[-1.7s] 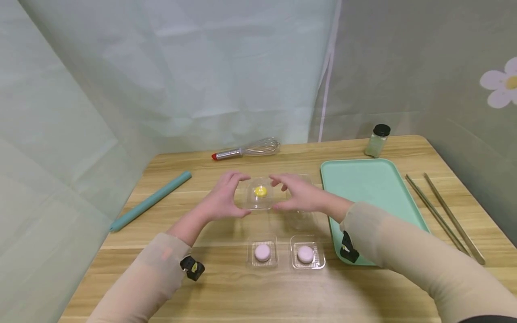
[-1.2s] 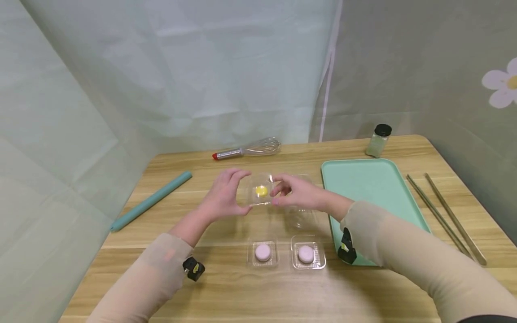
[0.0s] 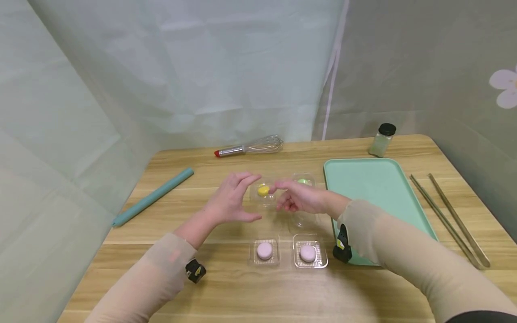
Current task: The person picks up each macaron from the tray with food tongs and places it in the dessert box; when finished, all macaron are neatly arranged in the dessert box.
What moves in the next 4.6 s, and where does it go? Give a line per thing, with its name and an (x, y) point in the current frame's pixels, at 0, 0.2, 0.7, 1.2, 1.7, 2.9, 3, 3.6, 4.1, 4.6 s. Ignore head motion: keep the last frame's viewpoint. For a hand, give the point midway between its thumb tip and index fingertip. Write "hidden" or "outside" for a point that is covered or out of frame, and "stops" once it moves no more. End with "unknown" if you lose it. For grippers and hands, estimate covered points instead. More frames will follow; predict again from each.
clear plastic dome lid: (264, 195) (265, 196) (267, 202) (268, 209) (264, 229) (265, 249) stops
left hand: (252, 198) (251, 199) (252, 205) (252, 211) (246, 231) (249, 250) (248, 251) (248, 248) (248, 245) (264, 225)
right hand: (264, 189) (264, 192) (264, 202) (264, 211) (261, 231) (263, 252) (264, 252) (262, 246) (261, 242) (283, 222)

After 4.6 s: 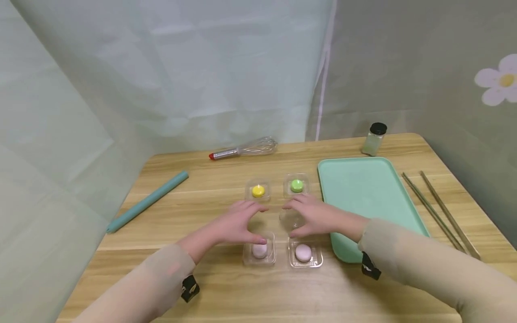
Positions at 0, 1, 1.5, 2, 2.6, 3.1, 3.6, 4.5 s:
clear plastic dome lid: (295, 219) (300, 217) (298, 216) (299, 210) (298, 208) (299, 206) (296, 202) (295, 198)
left hand: (259, 225) (284, 214) (284, 214) (285, 209) (284, 206) (285, 205) (282, 203) (278, 199)
right hand: (277, 222) (298, 213) (294, 214) (296, 207) (297, 207) (298, 204) (298, 200) (300, 189)

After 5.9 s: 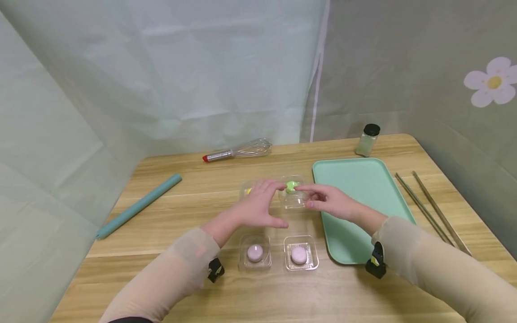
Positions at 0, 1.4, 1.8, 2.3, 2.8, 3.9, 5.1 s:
clear plastic dome lid: (294, 197) (297, 218) (299, 232) (299, 249) (299, 252) (298, 247) (302, 245)
left hand: (279, 205) (283, 221) (285, 235) (284, 248) (284, 254) (284, 249) (286, 246)
right hand: (291, 197) (295, 219) (298, 233) (299, 248) (298, 253) (300, 252) (301, 245)

